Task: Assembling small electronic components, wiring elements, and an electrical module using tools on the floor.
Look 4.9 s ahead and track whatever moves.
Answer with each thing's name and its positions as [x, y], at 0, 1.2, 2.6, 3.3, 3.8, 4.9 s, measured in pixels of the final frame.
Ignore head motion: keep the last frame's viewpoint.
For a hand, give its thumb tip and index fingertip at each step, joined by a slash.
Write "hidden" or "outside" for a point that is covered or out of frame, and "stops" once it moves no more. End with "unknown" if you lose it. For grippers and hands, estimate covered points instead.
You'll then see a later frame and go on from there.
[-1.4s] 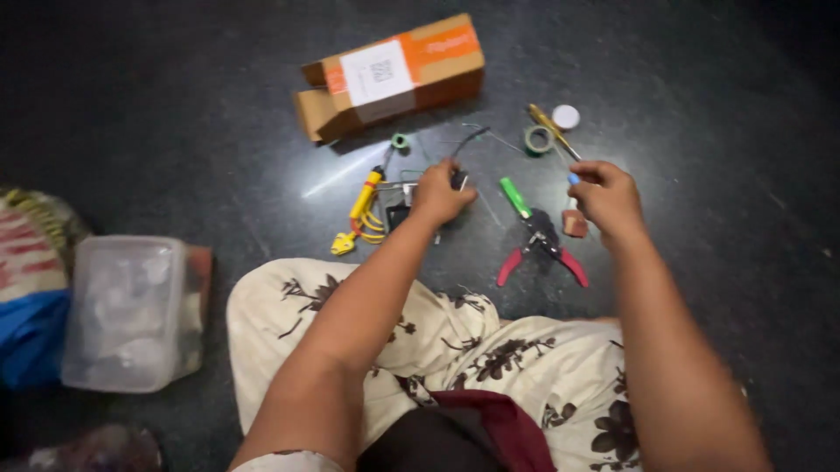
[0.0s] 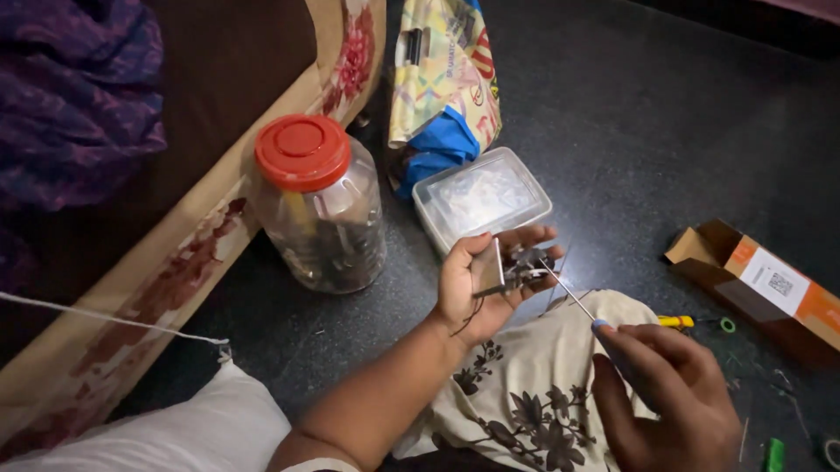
blue-handled screwdriver: [600, 326] [545, 341] [546, 337] [549, 341] [560, 327] [558, 333]
small circuit module with wires: [525, 269] [491, 265] [489, 265] [481, 270] [486, 286] [495, 272]
square silver metal plate: [487, 267] [473, 275] [454, 267] [449, 254] [464, 260] [468, 251]
left hand: [484, 233]/[537, 229] [458, 249]/[515, 258] [432, 237]/[486, 251] [445, 219]/[476, 251] [465, 225]/[496, 269] [465, 219]/[495, 254]
right hand: [593, 369]/[604, 333] [550, 399]/[558, 377] [542, 386]/[568, 356] [547, 376]/[569, 349] [570, 354]/[579, 330] [592, 331]/[572, 338]

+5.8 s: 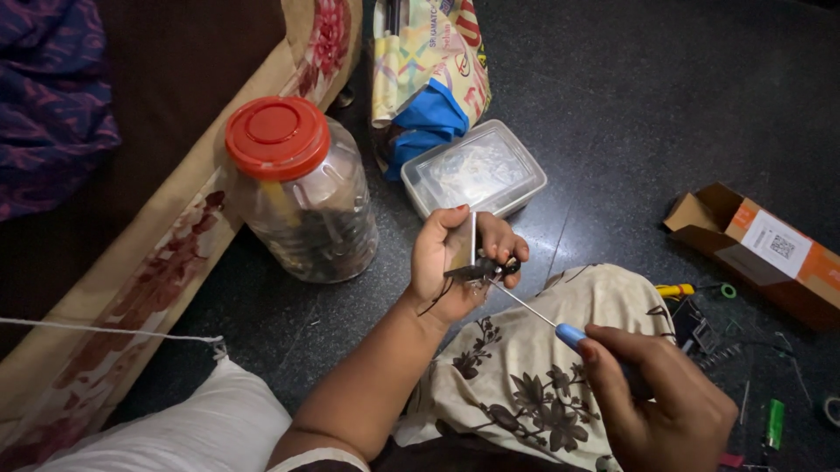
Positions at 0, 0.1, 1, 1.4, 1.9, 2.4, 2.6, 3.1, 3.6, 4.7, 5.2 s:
blue-handled screwdriver: [567, 333] [566, 334] [546, 349] [549, 344] [545, 334] [549, 334] [541, 341] [512, 352] [521, 347] outside outside
small circuit module with wires: [483, 271] [483, 271] [477, 276] [472, 274] [469, 268] [469, 268] [468, 265] [457, 249] [455, 248] [727, 332] [726, 352]
square silver metal plate: [462, 243] [462, 242] [463, 246] [455, 241] [451, 240] [449, 239] [446, 238] [433, 225] [428, 225] [721, 301] [742, 337]
left hand: [460, 206]/[486, 250] [460, 206]/[484, 251] [450, 208]/[482, 252] [441, 205]/[473, 250] [435, 204]/[468, 244] [433, 205]/[467, 245] [427, 203]/[464, 242] [419, 198]/[447, 231] [424, 195]/[444, 225] [719, 281]/[746, 308] [740, 319]/[753, 344]
right hand: [588, 344]/[594, 334] [586, 346]/[592, 338] [566, 356]/[571, 351] [560, 358]/[573, 343] [553, 363]/[559, 349] [554, 372]/[557, 350] [550, 369]/[552, 341] [515, 373]/[519, 341] [531, 372]/[535, 346] outside outside

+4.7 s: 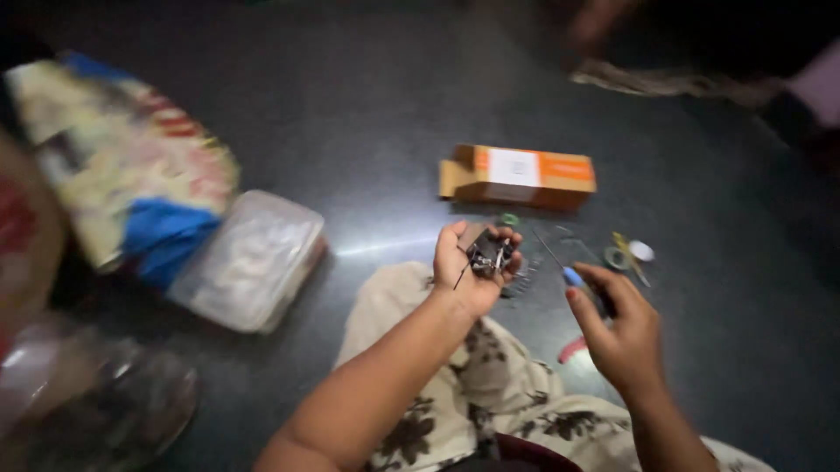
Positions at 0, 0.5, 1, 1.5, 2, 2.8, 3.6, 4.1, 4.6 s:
blue-handled screwdriver: [570, 274] [634, 275] [621, 277] [617, 273] [618, 278] [592, 288] [627, 278] [672, 333] [667, 296]
small circuit module with wires: [490, 256] [526, 250] [558, 243] [561, 250] [562, 253] [566, 253] [576, 282] [553, 269] [574, 262]
square silver metal plate: [472, 236] [575, 207] [637, 170] [643, 181] [645, 185] [653, 182] [685, 210] [679, 303] [694, 287]
left hand: [463, 221]/[487, 232] [518, 221]/[536, 232] [550, 210]/[571, 233] [555, 219]/[572, 237] [558, 220]/[572, 243] [561, 212]/[580, 239] [589, 253]/[590, 280] [557, 254]/[563, 254] [574, 272]/[576, 249]
right hand: [573, 292]/[581, 268] [631, 283]/[633, 273] [617, 285]/[625, 272] [615, 283]/[623, 269] [617, 289]/[622, 275] [597, 294]/[587, 284] [621, 278]/[621, 271] [655, 324]/[658, 326] [655, 299]/[660, 294]

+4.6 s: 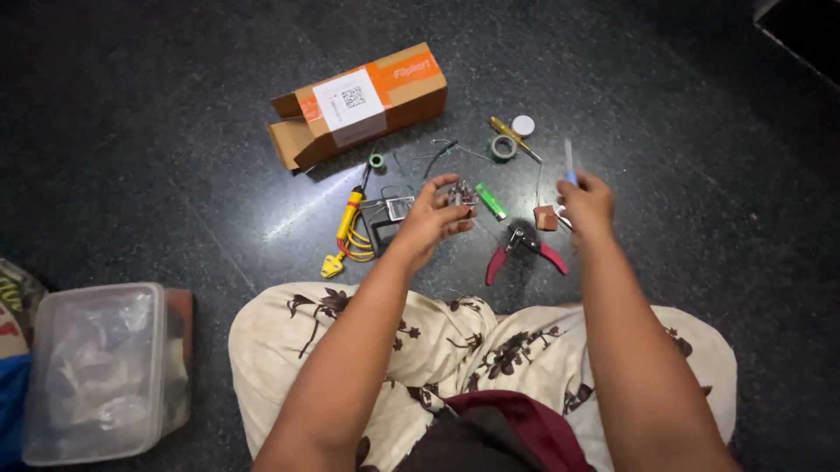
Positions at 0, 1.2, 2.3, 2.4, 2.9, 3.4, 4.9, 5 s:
blue-handled screwdriver: [571, 177] [525, 177] [467, 216] [467, 215] [478, 208] [498, 196] stops
small circuit module with wires: [461, 195] [438, 184] [423, 196] [423, 196] [422, 192] [426, 187] stops
left hand: [463, 209]/[458, 179] [423, 171]/[441, 169] [406, 165]/[418, 176] [407, 164]/[418, 174] [398, 162]/[413, 172] [421, 183]/[424, 166] [442, 190]/[437, 167] [446, 195]/[438, 166]
right hand: [561, 186]/[564, 178] [531, 190]/[535, 170] [470, 231]/[475, 218] [467, 228]/[475, 217] [479, 216]/[486, 208] [503, 203]/[507, 195] stops

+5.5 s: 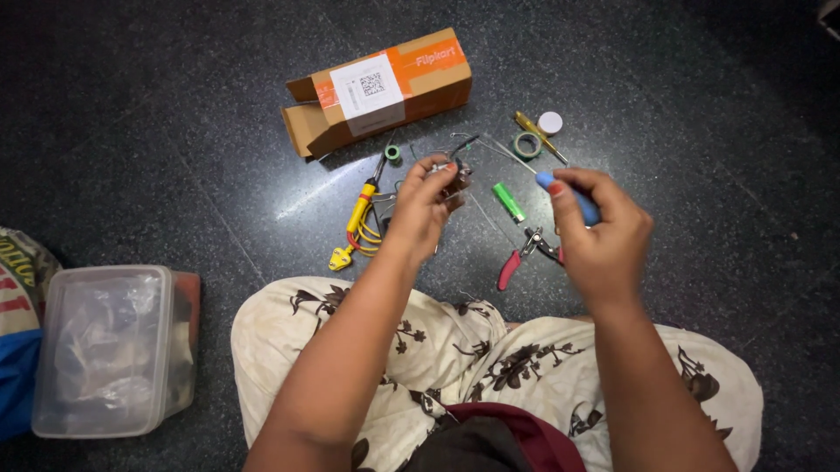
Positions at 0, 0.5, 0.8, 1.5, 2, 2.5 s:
small circuit module with wires: [454, 176] [480, 185] [490, 189] [495, 189] [499, 190] [492, 184]
left hand: [449, 171]/[446, 160] [452, 179]/[476, 169] [472, 191]/[483, 179] [482, 192]/[488, 175] [483, 195]/[490, 177] [477, 189]/[484, 173]
right hand: [556, 188]/[556, 179] [520, 194]/[519, 184] [512, 203]/[515, 187] [517, 194]/[525, 181] [527, 188]/[537, 176] [528, 188]/[537, 178]

